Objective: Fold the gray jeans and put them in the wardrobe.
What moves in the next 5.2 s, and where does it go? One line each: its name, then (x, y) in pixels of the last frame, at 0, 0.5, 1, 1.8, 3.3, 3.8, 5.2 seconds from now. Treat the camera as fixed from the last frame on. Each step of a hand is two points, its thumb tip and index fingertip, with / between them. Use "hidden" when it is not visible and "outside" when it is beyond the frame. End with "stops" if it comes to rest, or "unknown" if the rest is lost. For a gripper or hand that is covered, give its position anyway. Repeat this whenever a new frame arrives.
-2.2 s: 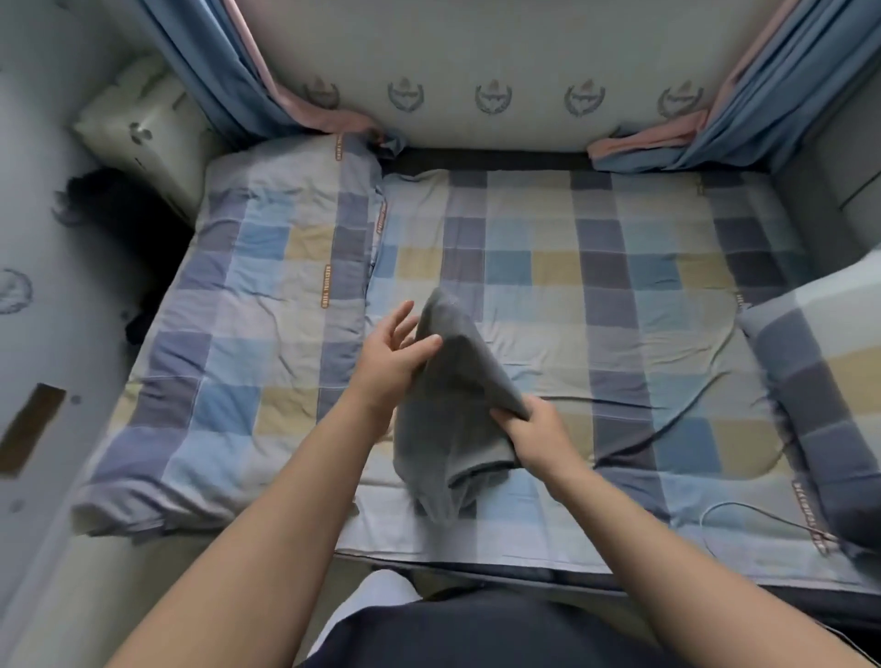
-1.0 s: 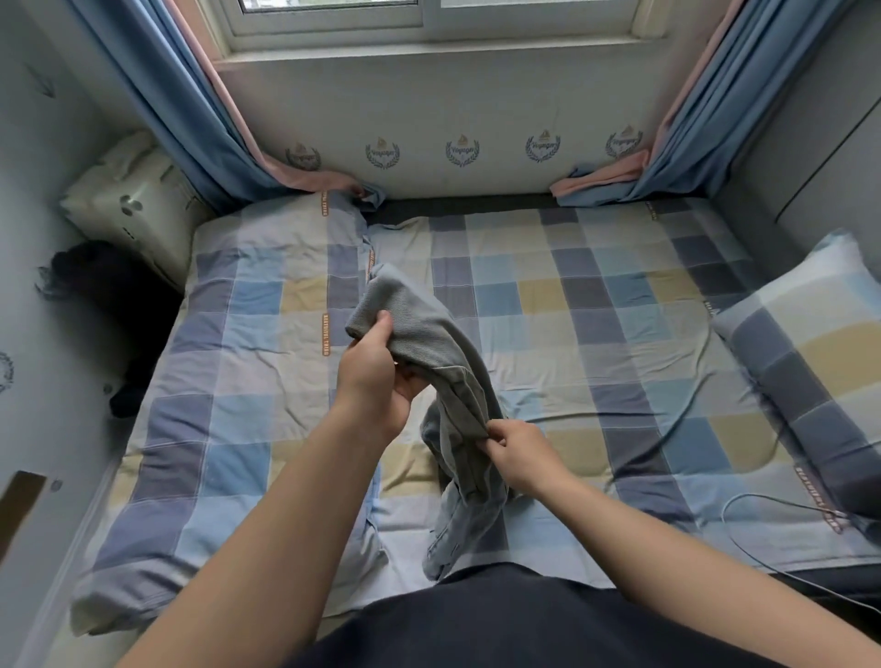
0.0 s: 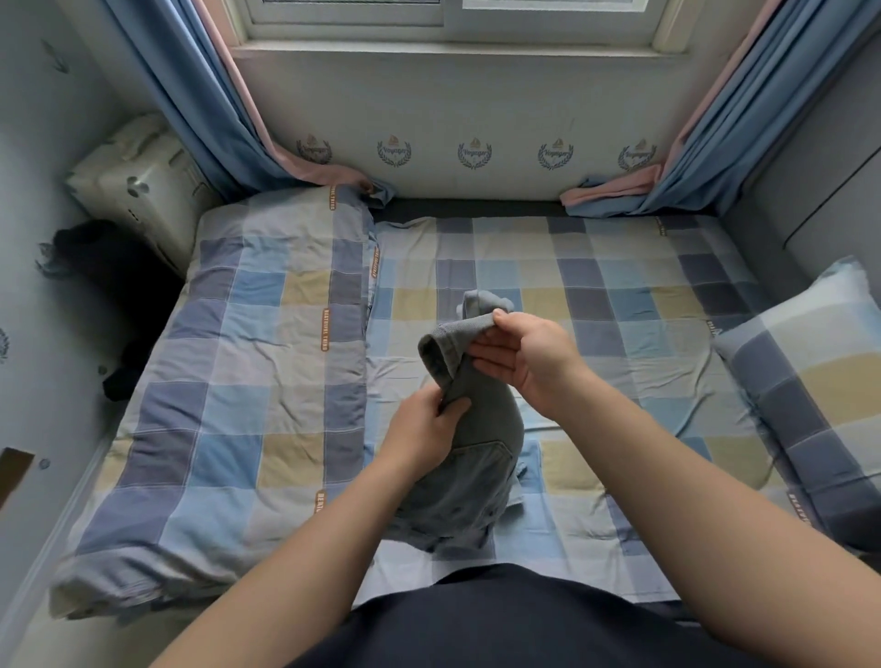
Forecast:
gray jeans: (475, 434) (454, 426) (452, 377) (446, 462) (497, 462) (479, 487) (465, 472)
left hand: (462, 397)/(464, 398) (418, 353)/(425, 355) (412, 325)/(427, 330) (419, 376)/(428, 382) (451, 437)/(452, 425) (399, 452)/(404, 443) (338, 473)/(341, 481)
right hand: (492, 313)/(478, 326) (461, 454)/(480, 426) (505, 413)/(501, 406) (484, 405)/(488, 403) (491, 386)/(499, 381) (556, 441)/(536, 439) (614, 441)/(593, 437)

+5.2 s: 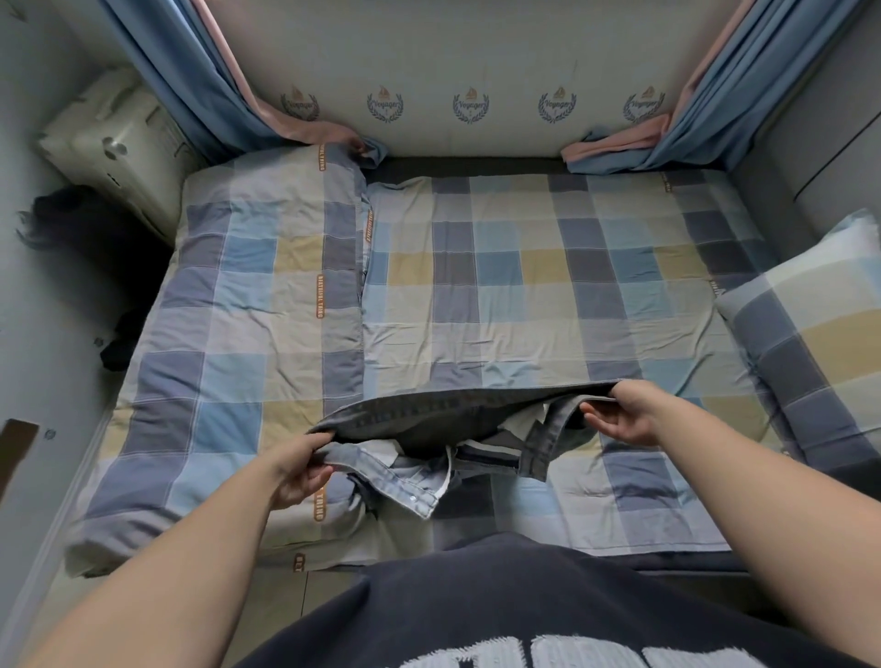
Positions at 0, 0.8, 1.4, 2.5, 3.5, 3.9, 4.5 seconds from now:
gray jeans: (461, 434) (460, 444) (456, 439) outside outside outside outside
left hand: (334, 437)/(337, 445) (286, 451)/(281, 436) (309, 424)/(312, 419) unknown
right hand: (611, 401)/(590, 398) (626, 395)/(595, 385) (590, 386)/(591, 384) unknown

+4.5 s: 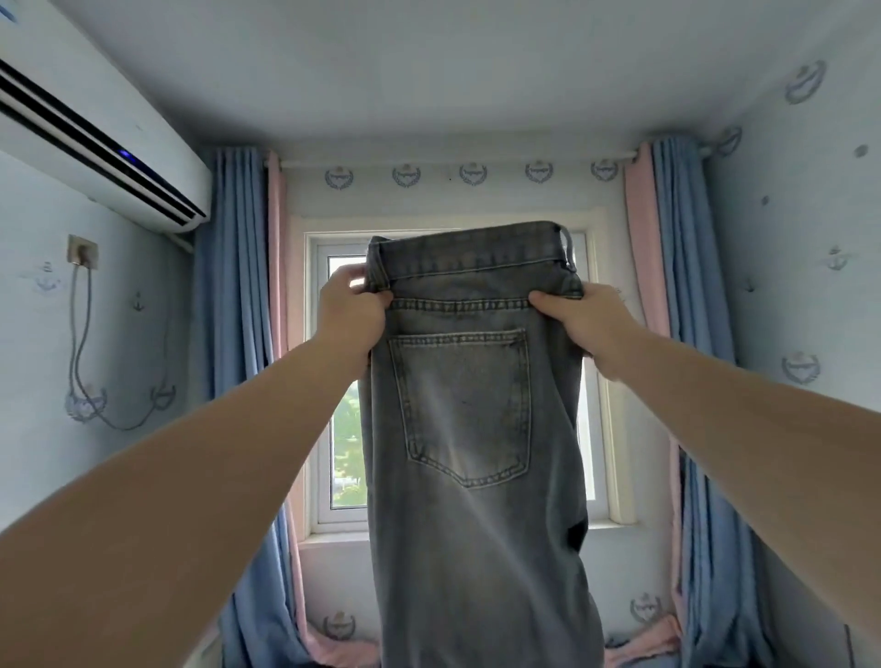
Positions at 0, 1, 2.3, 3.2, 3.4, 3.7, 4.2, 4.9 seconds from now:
gray jeans: (479, 455) (415, 599) outside outside outside outside outside outside
left hand: (385, 298)/(381, 267) (224, 367)/(215, 326) outside outside outside outside unknown
right hand: (526, 293)/(531, 291) (490, 364)/(498, 358) outside outside outside outside outside outside

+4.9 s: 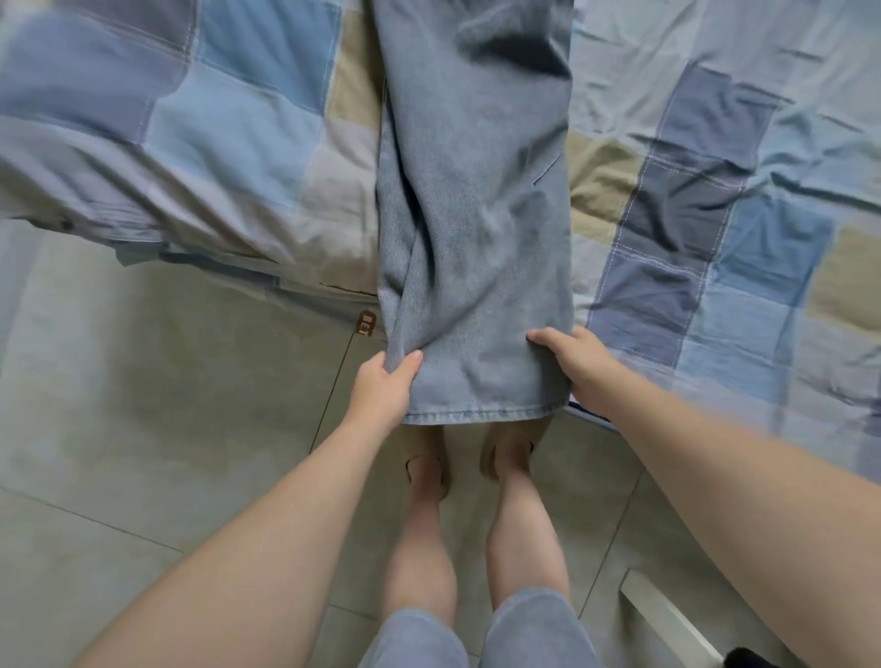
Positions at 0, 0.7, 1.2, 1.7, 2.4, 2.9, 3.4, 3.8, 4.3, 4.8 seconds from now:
gray jeans: (476, 193) (477, 79) (489, 114) (451, 301) (433, 489) (399, 125) outside (458, 27) (458, 27) (461, 81)
left hand: (417, 351)/(417, 353) (320, 377)/(305, 324) (269, 534)/(221, 583) outside outside (118, 222)/(83, 224) outside outside (434, 151)/(396, 80) (404, 217)/(350, 205)
right hand: (526, 335)/(527, 336) (561, 388)/(557, 375) (679, 553)/(616, 477) outside outside (709, 265)/(717, 269) outside outside (547, 136)/(571, 137) (510, 234)/(556, 252)

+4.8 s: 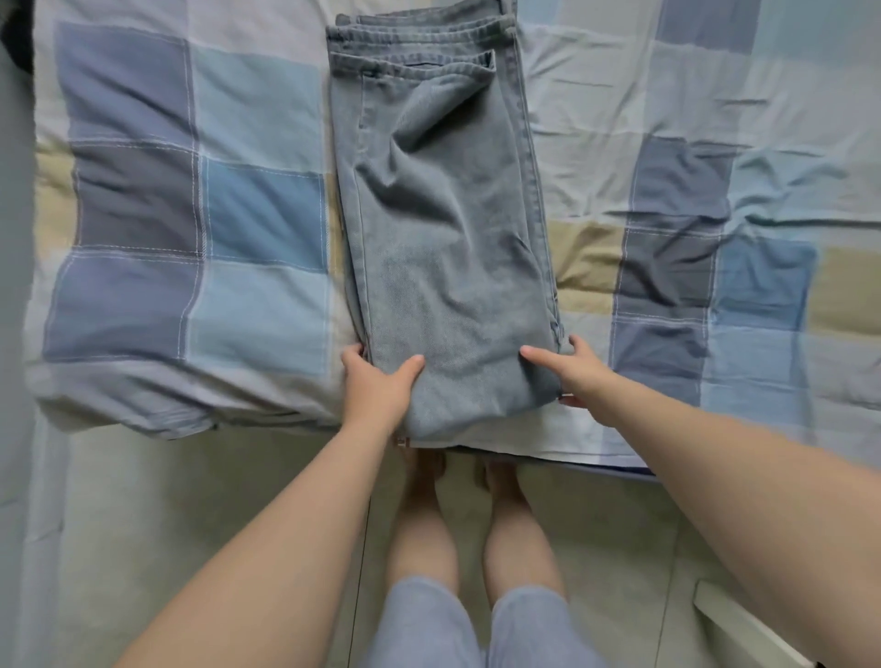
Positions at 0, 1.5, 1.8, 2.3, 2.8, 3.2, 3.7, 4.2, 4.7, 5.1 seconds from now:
gray jeans: (447, 234) (464, 221) (453, 235) (454, 244) (465, 280) (439, 377) (551, 486) hidden hidden hidden
left hand: (421, 356)/(368, 348) (324, 107)/(368, 139) (434, 265)/(404, 216) (423, 237)/(337, 217) (420, 287)/(414, 316) (381, 348)/(375, 383) (429, 407)/(416, 371) unknown
right hand: (520, 346)/(563, 337) (579, 127)/(572, 130) (472, 256)/(482, 223) (506, 252)/(534, 225) (525, 281)/(533, 284) (515, 357)/(493, 371) (668, 551)/(723, 501) unknown

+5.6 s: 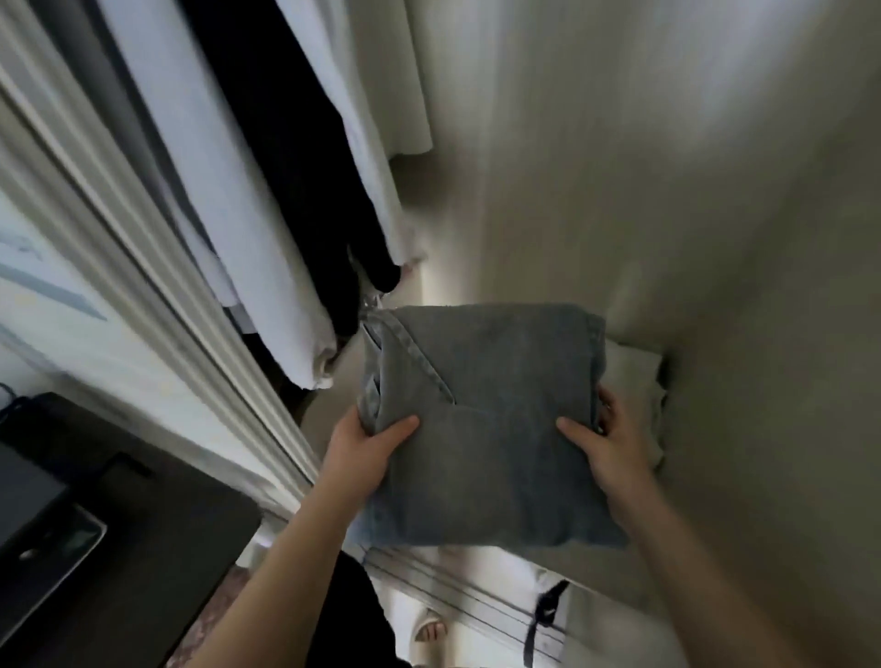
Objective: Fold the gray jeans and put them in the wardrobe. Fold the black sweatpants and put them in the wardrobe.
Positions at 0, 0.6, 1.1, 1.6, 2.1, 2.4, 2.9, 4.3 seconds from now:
gray jeans: (485, 424) (578, 394) (603, 377) (600, 387) (605, 384) (605, 384) (605, 384) hidden
left hand: (417, 416)/(394, 401) (537, 365)/(524, 356) (575, 365)/(559, 324) (588, 374)/(582, 346) (570, 399)/(565, 385) (540, 420)/(534, 397) (475, 509)/(456, 468) outside
right hand: (556, 418)/(580, 387) (636, 398)/(668, 392) (628, 389)/(660, 361) (615, 389)/(642, 372) (590, 416)/(606, 405) (559, 440)/(577, 417) (514, 512)/(516, 465) outside

